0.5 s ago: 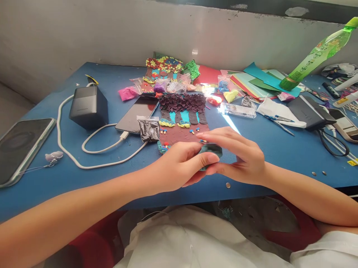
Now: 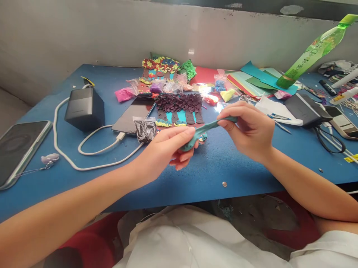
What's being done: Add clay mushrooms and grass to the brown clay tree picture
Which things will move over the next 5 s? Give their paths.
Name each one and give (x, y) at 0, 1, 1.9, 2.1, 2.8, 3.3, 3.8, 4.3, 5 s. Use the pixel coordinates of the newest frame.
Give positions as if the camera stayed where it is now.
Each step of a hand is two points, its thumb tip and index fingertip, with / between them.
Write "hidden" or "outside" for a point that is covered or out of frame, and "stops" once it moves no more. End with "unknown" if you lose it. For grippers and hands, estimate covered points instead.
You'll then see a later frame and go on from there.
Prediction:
teal clay lump: (202, 132) (201, 167) (201, 136) (201, 142) (208, 125) (192, 141) (207, 138) (206, 127) (211, 117)
left hand: (199, 131)/(196, 150) (224, 181)/(219, 187) (187, 120)/(194, 130) (206, 130)/(210, 147) (198, 124)/(186, 147) (218, 137)/(207, 148) (213, 136)/(194, 158) (187, 99)/(199, 144) (205, 128)/(195, 147)
right hand: (219, 121)/(214, 121) (201, 170)/(185, 157) (215, 144)/(198, 134) (202, 149)/(189, 126) (216, 122)/(215, 117) (206, 146)/(187, 130) (211, 137)/(210, 130) (224, 129)/(214, 111) (228, 109)/(227, 106)

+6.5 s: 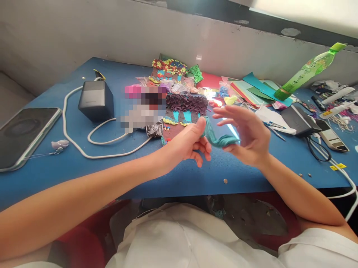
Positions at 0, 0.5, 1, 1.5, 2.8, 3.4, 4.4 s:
teal clay lump: (217, 139) (209, 140) (213, 124) (211, 140) (216, 137) (213, 143) (214, 136)
left hand: (221, 114)/(210, 140) (215, 136)/(207, 154) (208, 115)/(208, 138) (224, 143)/(213, 154) (215, 137)/(209, 150) (237, 146)/(226, 139) (237, 146)/(223, 144)
right hand: (221, 147)/(226, 107) (210, 144)/(206, 138) (236, 113)/(234, 92) (213, 142)/(209, 135) (221, 131)/(216, 131) (211, 147)/(198, 125) (212, 143)/(202, 122)

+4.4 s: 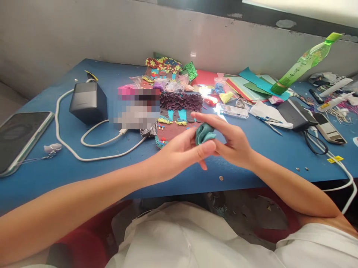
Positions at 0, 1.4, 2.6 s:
teal clay lump: (205, 134) (204, 138) (194, 147)
left hand: (226, 144)/(214, 142) (214, 139)/(205, 148) (209, 137)/(200, 151)
right hand: (203, 142)/(192, 120) (213, 140)/(212, 137) (205, 144)/(206, 150)

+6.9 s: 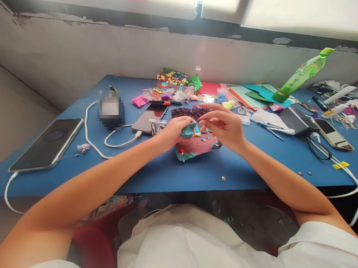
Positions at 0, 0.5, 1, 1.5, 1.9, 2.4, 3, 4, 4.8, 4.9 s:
teal clay lump: (189, 130) (190, 137) (186, 137) (186, 139) (184, 137) (182, 135) (186, 138) stops
left hand: (195, 115)/(195, 126) (197, 123)/(198, 131) (200, 127)/(199, 133) (199, 129)/(201, 135) (197, 145)/(197, 155) (192, 123)/(197, 133) (195, 130)/(197, 137) (196, 128)/(194, 134) stops
right hand: (200, 122)/(200, 123) (202, 126)/(203, 131) (199, 131)/(202, 132) (202, 127)/(205, 130) (209, 116)/(213, 121) (200, 146)/(202, 147) (195, 132)/(199, 135) (196, 132)/(199, 133) (199, 126)/(195, 125) (198, 126)/(195, 126)

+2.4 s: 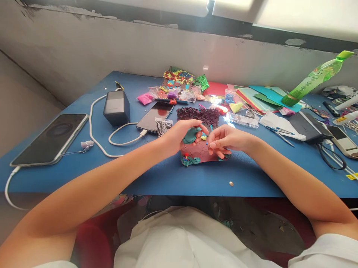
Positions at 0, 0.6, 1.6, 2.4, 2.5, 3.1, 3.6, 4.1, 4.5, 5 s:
left hand: (201, 124)/(207, 135) (203, 132)/(206, 139) (205, 129)/(203, 136) (205, 128)/(203, 134) (205, 127)/(204, 134) (205, 122)/(207, 135) (210, 130)/(207, 136) (212, 128)/(207, 131) stops
right hand: (210, 149)/(211, 149) (206, 134)/(208, 137) (207, 133)/(208, 135) (209, 128)/(204, 126) (208, 128)/(204, 127) (209, 127)/(211, 129) (208, 130)/(209, 132) (209, 128)/(207, 130) (209, 129)/(209, 132) (210, 129)/(212, 133)

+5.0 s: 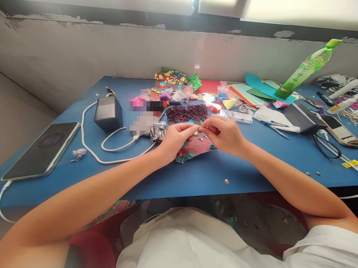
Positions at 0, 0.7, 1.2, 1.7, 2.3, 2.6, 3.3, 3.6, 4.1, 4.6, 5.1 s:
left hand: (203, 127)/(202, 131) (203, 127)/(199, 129) (204, 126)/(200, 130) (204, 126)/(200, 131) (200, 128)/(197, 134) (195, 124)/(190, 130) (197, 124)/(193, 132) (194, 121)/(192, 127) (199, 121)/(196, 129) (200, 126)/(198, 133) (199, 130)/(198, 135)
right hand: (202, 128)/(203, 132) (202, 126)/(203, 129) (200, 128)/(199, 128) (201, 128)/(201, 131) (202, 131)/(201, 134) (196, 142)/(192, 142) (202, 129)/(197, 132) (193, 143)/(192, 147) (190, 138)/(203, 149) (201, 131)/(201, 129) (200, 131)/(199, 134)

